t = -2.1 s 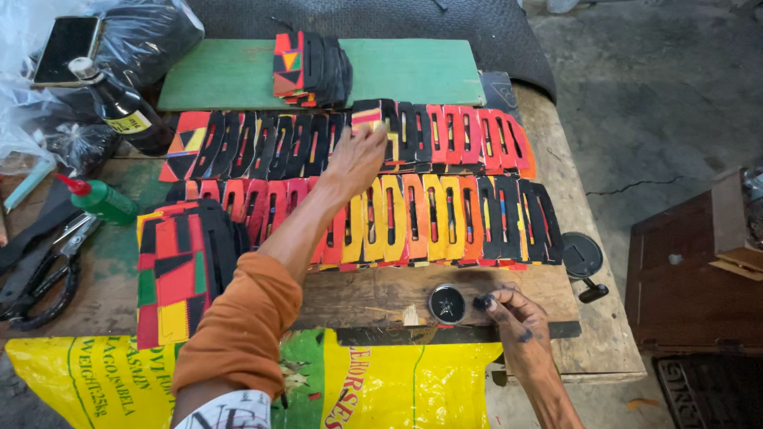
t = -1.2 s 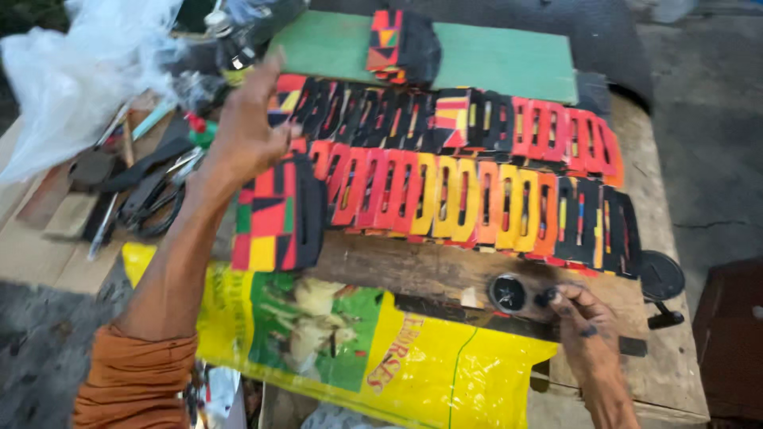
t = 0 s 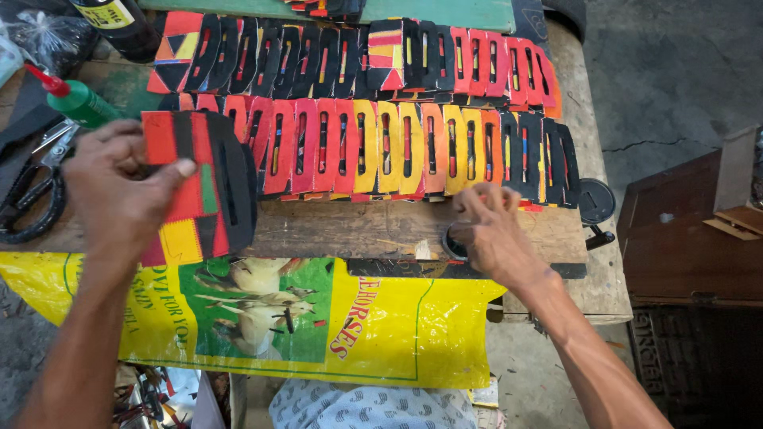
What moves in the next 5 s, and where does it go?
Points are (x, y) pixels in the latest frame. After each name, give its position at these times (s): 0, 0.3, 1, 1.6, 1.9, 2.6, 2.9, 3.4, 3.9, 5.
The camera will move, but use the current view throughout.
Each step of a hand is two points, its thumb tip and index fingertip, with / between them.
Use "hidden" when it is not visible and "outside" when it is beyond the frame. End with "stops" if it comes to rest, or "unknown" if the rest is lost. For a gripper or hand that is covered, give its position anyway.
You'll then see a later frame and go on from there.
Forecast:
red patchwork panel with green strip, yellow corner and black slotted edge: (197, 187) (232, 209) (428, 278) (440, 280) (450, 279) (459, 271) (458, 272) (459, 259) (458, 232) (466, 223)
left hand: (191, 165)/(159, 131) (233, 187)/(208, 149) (423, 293)/(424, 244) (433, 297)/(436, 243) (444, 296)/(447, 238) (452, 287)/(455, 228) (452, 288)/(456, 229) (452, 277)/(454, 218) (451, 252)/(440, 215) (453, 265)/(445, 217)
right hand: (473, 242)/(456, 239) (470, 245)/(461, 234) (472, 244)/(458, 223) (484, 247)/(467, 227) (490, 245)/(474, 221) (496, 249)/(475, 223) (498, 236)/(477, 212) (491, 256)/(475, 230) (485, 271)/(467, 242) (488, 276)/(464, 252)

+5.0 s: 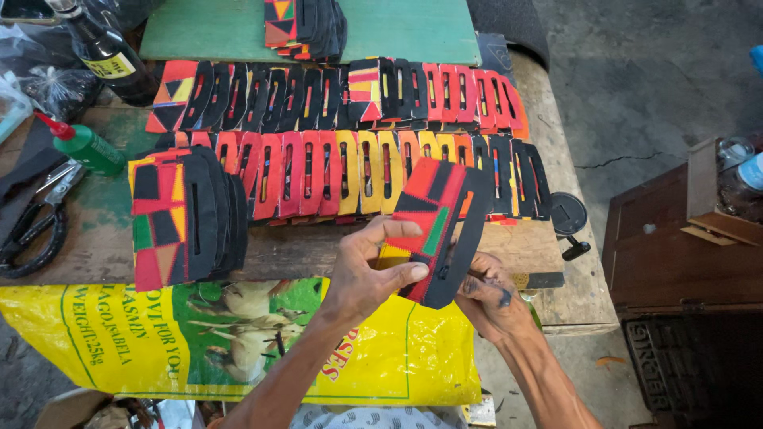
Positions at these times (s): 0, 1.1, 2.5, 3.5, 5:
red patchwork panel with green strip, yellow corner and black slotted edge: (436, 232) (470, 224) (511, 304) (478, 302) (473, 296)
left hand: (428, 273)/(421, 230) (434, 275)/(426, 238) (434, 270)/(447, 249) (438, 288)/(449, 236) (426, 287)/(442, 228)
right hand: (462, 282)/(441, 262) (477, 290)/(462, 257) (484, 263)/(473, 238) (470, 275)/(458, 264) (462, 276)/(454, 266)

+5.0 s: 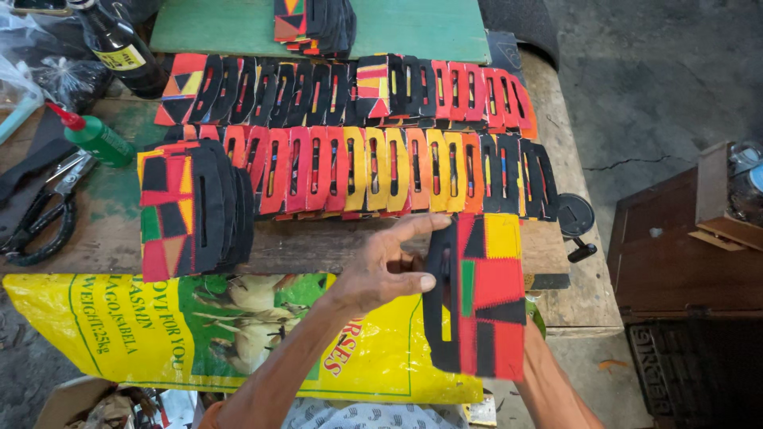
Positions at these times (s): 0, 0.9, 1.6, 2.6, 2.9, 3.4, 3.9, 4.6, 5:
red patchwork panel with green strip, yellow corner and black slotted edge: (477, 296) (472, 280) (476, 282) (476, 262) (477, 264) (393, 203) (388, 205) (459, 249) (468, 259)
left hand: (429, 285)/(447, 226) (428, 287)/(436, 222) (432, 289)/(443, 226) (430, 300)/(438, 222) (426, 299)/(437, 220) (370, 251)/(362, 166) (366, 252)/(360, 171) (418, 291)/(423, 209) (424, 297)/(430, 218)
right hand: (465, 275)/(457, 265) (451, 275)/(448, 259) (451, 274)/(448, 256) (458, 262)/(457, 238) (459, 261)/(456, 241) (454, 256)/(442, 248) (451, 251)/(442, 247) (464, 258)/(449, 249) (464, 248)/(451, 236)

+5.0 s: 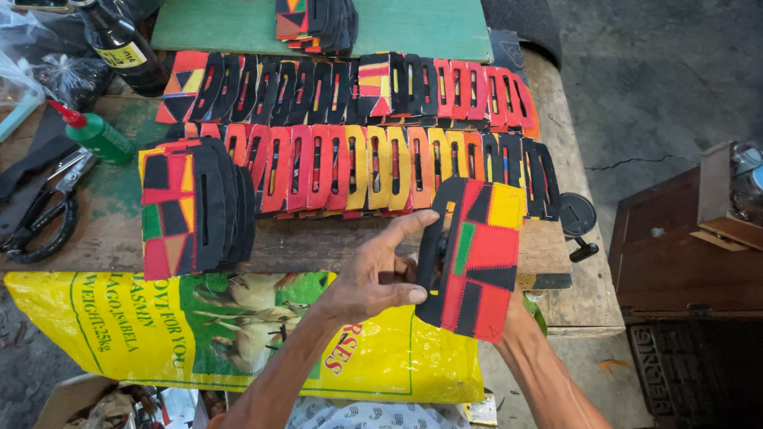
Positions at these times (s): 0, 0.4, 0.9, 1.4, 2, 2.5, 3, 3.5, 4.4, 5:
red patchwork panel with green strip, yellow corner and black slotted edge: (472, 259) (474, 257) (482, 247) (498, 253) (518, 259) (521, 249) (529, 300) (518, 322) (505, 327) (489, 338)
left hand: (428, 297)/(433, 217) (426, 295)/(436, 214) (434, 290)/(446, 202) (446, 297)/(462, 199) (455, 300)/(481, 196) (454, 271)/(438, 221) (462, 271)/(467, 254) (454, 270)/(455, 262) (457, 265)/(459, 256) (463, 269)/(467, 261)
right hand: (466, 248)/(454, 235) (465, 258)/(455, 243) (473, 250)/(463, 231) (470, 252)/(464, 233) (457, 272)/(458, 256) (464, 260)/(471, 232) (490, 271)/(495, 249) (487, 283)/(489, 267) (482, 283)/(483, 277) (484, 287)/(483, 284)

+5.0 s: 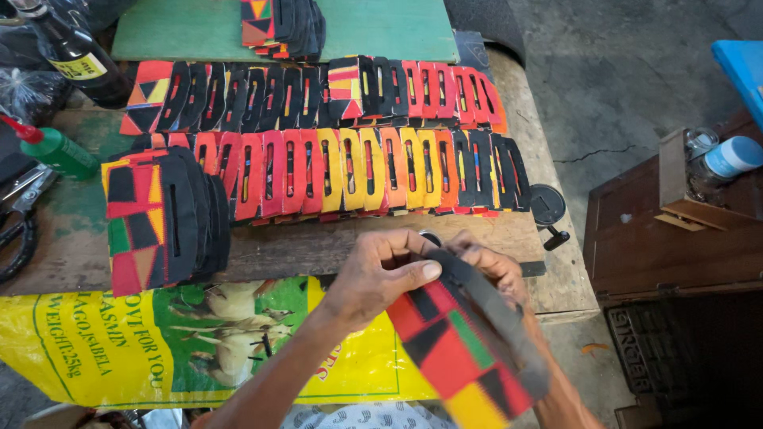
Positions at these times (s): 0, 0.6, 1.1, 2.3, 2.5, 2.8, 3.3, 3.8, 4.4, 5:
red patchwork panel with green strip, yellow corner and black slotted edge: (465, 337) (435, 315) (327, 91) (344, 74) (338, 85) stops
patchwork panel with green square, tan triangle and black slotted edge: (151, 226) (151, 226) (151, 226) (151, 226) (151, 226) (151, 226) (158, 211) (163, 224) (254, 258) (401, 275)
left hand: (437, 270)/(441, 262) (436, 270)/(439, 259) (287, 86)/(298, 78) (351, 131)/(351, 121) (331, 91)/(334, 79) (183, 99)/(170, 41) (154, 190)/(154, 145) (155, 208)/(124, 148) (242, 203)/(220, 177) (397, 278)/(399, 240)
right hand: (458, 287)/(457, 283) (465, 284)/(445, 261) (487, 242)/(488, 243) (478, 249)/(478, 247) (480, 248)/(480, 247) (485, 243)/(484, 241) (452, 245)/(449, 233) (433, 252)/(425, 252) (440, 248)/(433, 242) (437, 249)/(428, 238)

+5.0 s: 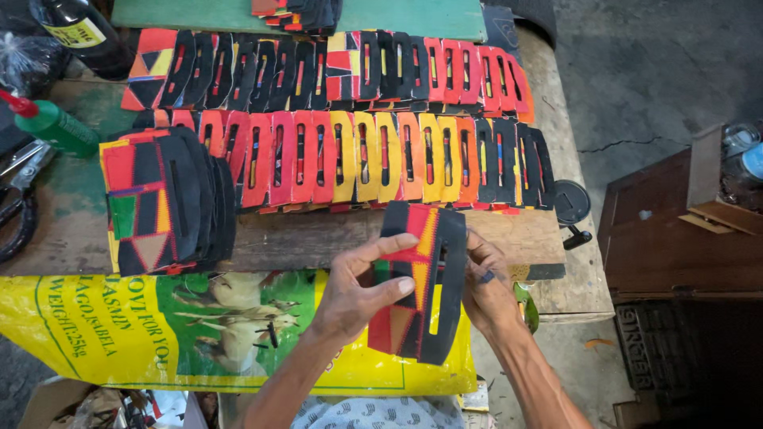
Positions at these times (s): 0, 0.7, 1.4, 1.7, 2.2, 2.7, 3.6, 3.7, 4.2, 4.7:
patchwork panel with green square, tan triangle and black slotted edge: (416, 281) (423, 284) (428, 279) (432, 280) (432, 284) (433, 283) (432, 284) (431, 283) (433, 281) (434, 277)
left hand: (412, 285)/(416, 243) (419, 285)/(422, 244) (422, 280)/(427, 240) (426, 282)/(431, 239) (425, 286)/(432, 242) (427, 284)/(432, 241) (428, 284)/(430, 240) (428, 282)/(430, 238) stops
right hand: (456, 253)/(446, 239) (459, 267)/(449, 251) (465, 255)/(450, 240) stops

